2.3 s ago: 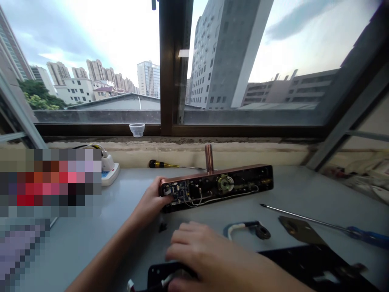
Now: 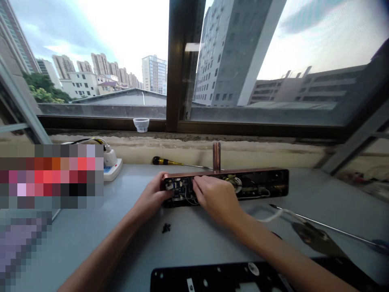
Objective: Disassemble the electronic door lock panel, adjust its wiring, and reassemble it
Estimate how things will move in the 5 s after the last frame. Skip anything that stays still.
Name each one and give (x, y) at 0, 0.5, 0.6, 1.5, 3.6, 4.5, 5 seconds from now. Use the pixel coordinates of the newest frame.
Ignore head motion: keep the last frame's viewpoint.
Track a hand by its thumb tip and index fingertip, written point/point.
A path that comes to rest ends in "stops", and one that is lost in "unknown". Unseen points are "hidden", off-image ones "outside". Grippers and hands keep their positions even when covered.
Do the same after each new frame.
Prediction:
copper-edged lock panel housing: (226, 186) (227, 184) (227, 184) (221, 186) (221, 183) (208, 195) (216, 194)
white wrapped cable: (270, 217) (270, 216) (275, 218) (275, 192) stops
small round metal bushing: (274, 238) (274, 238) (274, 238) (274, 238) (274, 238) (274, 238) (262, 214)
left hand: (173, 192)/(175, 178) (172, 193)/(176, 179) (172, 193)/(175, 178) (167, 185)/(172, 179) (159, 174)/(158, 181) unknown
right hand: (197, 182)/(196, 188) (195, 181)/(195, 188) (195, 182)/(195, 187) (281, 173)/(268, 173) (286, 173)/(281, 178) (298, 174)/(286, 176) unknown

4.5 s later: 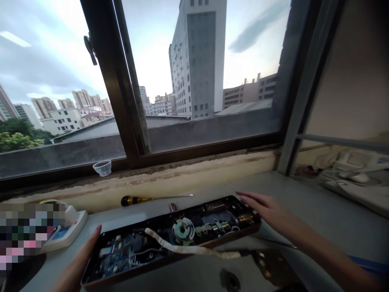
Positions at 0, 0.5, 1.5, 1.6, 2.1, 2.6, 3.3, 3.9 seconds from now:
white wrapped cable: (191, 249) (191, 249) (191, 249) (191, 249) (191, 249) (191, 249) (190, 258) (187, 281)
small round metal bushing: (230, 281) (215, 255) (189, 214) (187, 218) (182, 219) (177, 222) (177, 229) (178, 229)

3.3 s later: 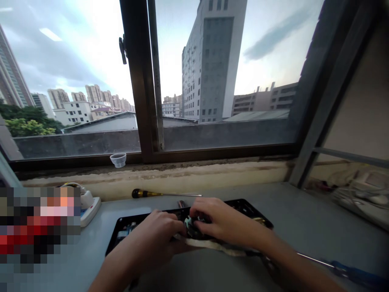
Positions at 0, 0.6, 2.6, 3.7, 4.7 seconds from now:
copper-edged lock panel housing: (190, 233) (189, 232) (190, 229) (185, 229) (182, 231)
white wrapped cable: (211, 245) (212, 261) (216, 250) (211, 246) (203, 245)
small brass metal plate: (272, 268) (272, 268) (267, 255) (208, 219) (200, 222)
left hand: (185, 246)/(187, 249) (169, 250)/(191, 258) (169, 223)/(178, 219) (168, 238)/(180, 234) (167, 230)/(178, 223)
right hand: (198, 223)/(198, 226) (198, 223)/(196, 225) (293, 285)/(278, 286) (204, 218)/(203, 222) (197, 223)/(195, 226)

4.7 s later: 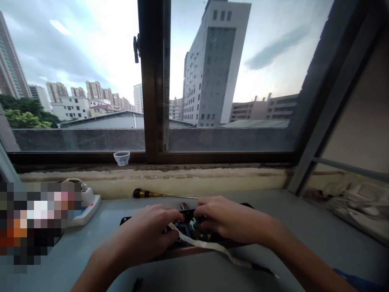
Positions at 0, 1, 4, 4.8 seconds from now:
copper-edged lock panel housing: (188, 233) (193, 230) (222, 245) (222, 245)
white wrapped cable: (216, 247) (220, 248) hidden (239, 258)
black back cover plate: hidden hidden (232, 260) (201, 223)
small brass metal plate: (204, 225) (213, 225) (230, 228) (230, 228)
left hand: (174, 232)/(185, 225) (177, 232)/(188, 229) (190, 275)/outside unknown
right hand: (203, 225)/(201, 229) (224, 235)/(210, 216) (302, 288)/(266, 224) (246, 250)/(209, 209)

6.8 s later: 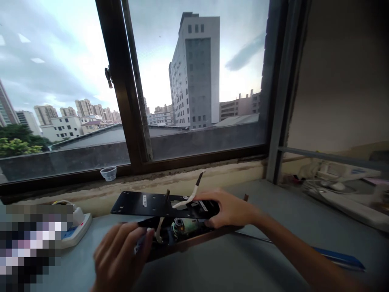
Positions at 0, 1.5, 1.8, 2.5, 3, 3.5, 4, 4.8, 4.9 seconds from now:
white wrapped cable: (181, 204) (179, 186) (180, 190) (188, 196) (178, 182) (179, 183) (179, 185) (179, 189) (179, 189)
black back cover plate: (177, 206) (174, 221) (175, 225) (177, 224) (177, 225) (177, 225) stops
left hand: (146, 231)/(145, 236) (138, 245)/(146, 214) (140, 254)/(146, 221) (136, 254)/(144, 222) (139, 252)/(144, 225) (137, 254)/(144, 229) (141, 256)/(144, 222) (114, 227)/(124, 226) (114, 229)/(124, 233)
right hand: (206, 224)/(188, 203) (190, 172)/(187, 167) (194, 179)/(187, 172) (209, 195)/(199, 183) (185, 179)/(178, 167) (187, 177)/(180, 168) (190, 178)/(182, 169) stops

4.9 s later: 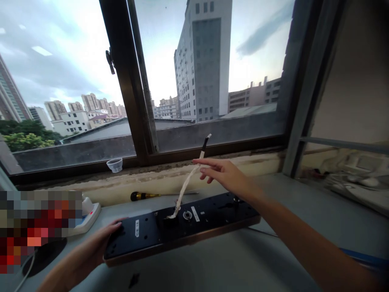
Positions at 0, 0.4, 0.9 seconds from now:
white wrapped cable: (187, 182) (187, 182) (194, 192)
right hand: (200, 169)/(192, 162) (200, 169)/(193, 163) (218, 186)/(210, 176)

